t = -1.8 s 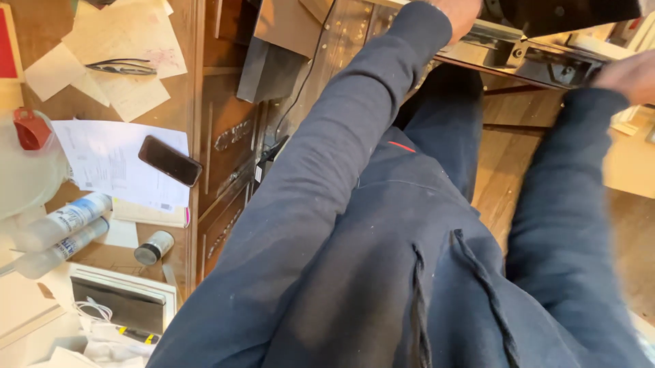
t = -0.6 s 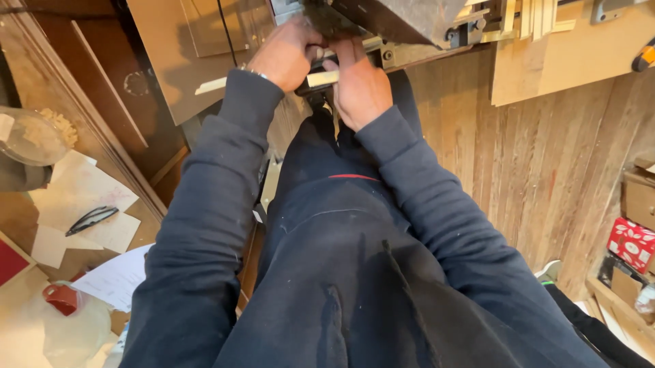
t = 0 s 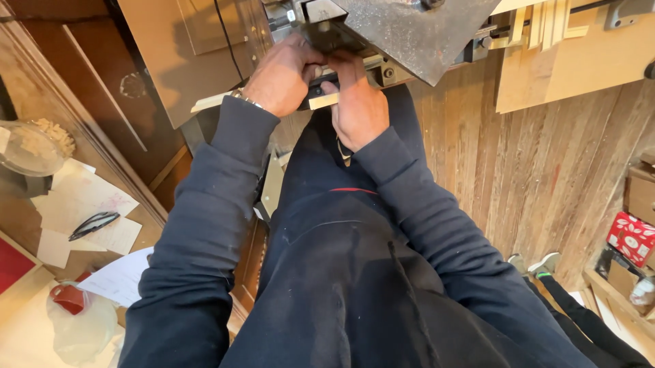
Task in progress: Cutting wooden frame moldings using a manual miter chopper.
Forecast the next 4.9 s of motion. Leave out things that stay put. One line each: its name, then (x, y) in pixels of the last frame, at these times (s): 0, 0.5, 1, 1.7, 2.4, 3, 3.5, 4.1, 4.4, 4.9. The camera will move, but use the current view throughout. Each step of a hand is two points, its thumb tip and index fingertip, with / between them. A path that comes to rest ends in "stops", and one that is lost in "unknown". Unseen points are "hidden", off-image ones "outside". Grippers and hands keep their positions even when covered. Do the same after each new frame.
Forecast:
long pale wooden molding strip: (251, 90) (255, 82) (266, 83) (308, 74) (327, 192) (504, 164) (557, 148) (560, 164) (560, 173) (540, 119)
long pale wooden molding strip: hidden hidden hidden (315, 79) (333, 194) (514, 169) (565, 152) (570, 168) (570, 177) (546, 124)
short wooden molding pieces: (323, 101) (325, 94) (328, 97) (318, 96) (362, 195) (538, 142) (621, 128) hidden hidden hidden
left hand: (314, 67)/(324, 59) (316, 64)/(329, 55) (314, 64)/(326, 55) (285, 103)/(278, 70) (302, 206)/(295, 202) (501, 194)/(498, 200) (547, 182)/(546, 187) (574, 169)/(581, 170) (597, 162)/(599, 160) (520, 144)/(523, 133)
right hand: (325, 88)/(332, 63) (326, 82)/(333, 58) (330, 77)/(335, 55) (327, 85)/(330, 59) (378, 181)/(377, 174) (541, 134)/(529, 134) (607, 126)/(592, 130) (587, 88)/(579, 97) unknown

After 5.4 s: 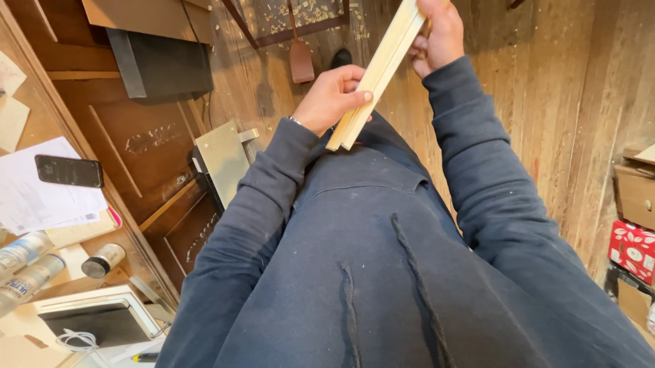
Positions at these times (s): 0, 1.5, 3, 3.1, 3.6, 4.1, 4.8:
long pale wooden molding strip: (375, 70) (331, 61) (300, 53) (293, 54) (265, 43) (263, 40) (128, 191)
long pale wooden molding strip: (386, 74) (435, 79) outside outside outside outside outside
left hand: (370, 94)/(375, 83) (306, 103)/(306, 91) (292, 101)/(284, 99) (286, 101)/(279, 101) (267, 90)/(259, 92) (262, 90)/(258, 90) (137, 208)/(134, 207)
right hand: outside/(423, 6) (476, 103)/(473, 108) outside outside outside outside outside

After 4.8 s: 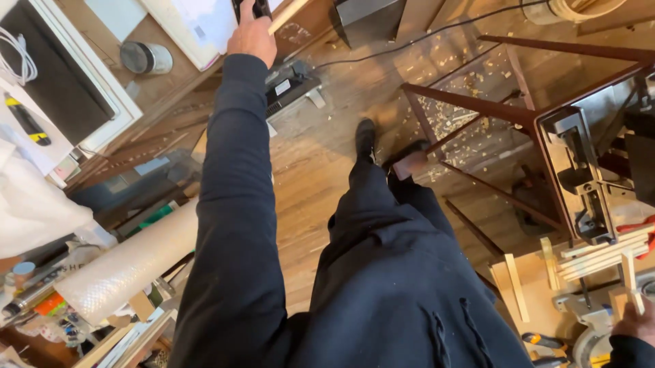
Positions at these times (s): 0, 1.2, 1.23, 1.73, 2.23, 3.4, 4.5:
long pale wooden molding strip: (287, 13) (426, 167) (427, 167) (440, 166) (452, 165) (443, 178) (595, 282)
long pale wooden molding strip: (631, 282) (634, 263) (636, 264) (630, 267) (630, 261) (624, 269) (589, 276)
left hand: (268, 28)/(268, 23) (388, 158)/(389, 155) (389, 158)/(390, 155) (403, 153)/(402, 154) (411, 156)/(414, 153) (409, 166)/(411, 166) (557, 251)/(564, 244)
right hand: (627, 300)/(632, 296) (623, 296)/(626, 294) (624, 296)/(628, 292) (627, 289)/(628, 287) (627, 286)/(627, 285) (646, 300)/outside (575, 279)/(577, 270)

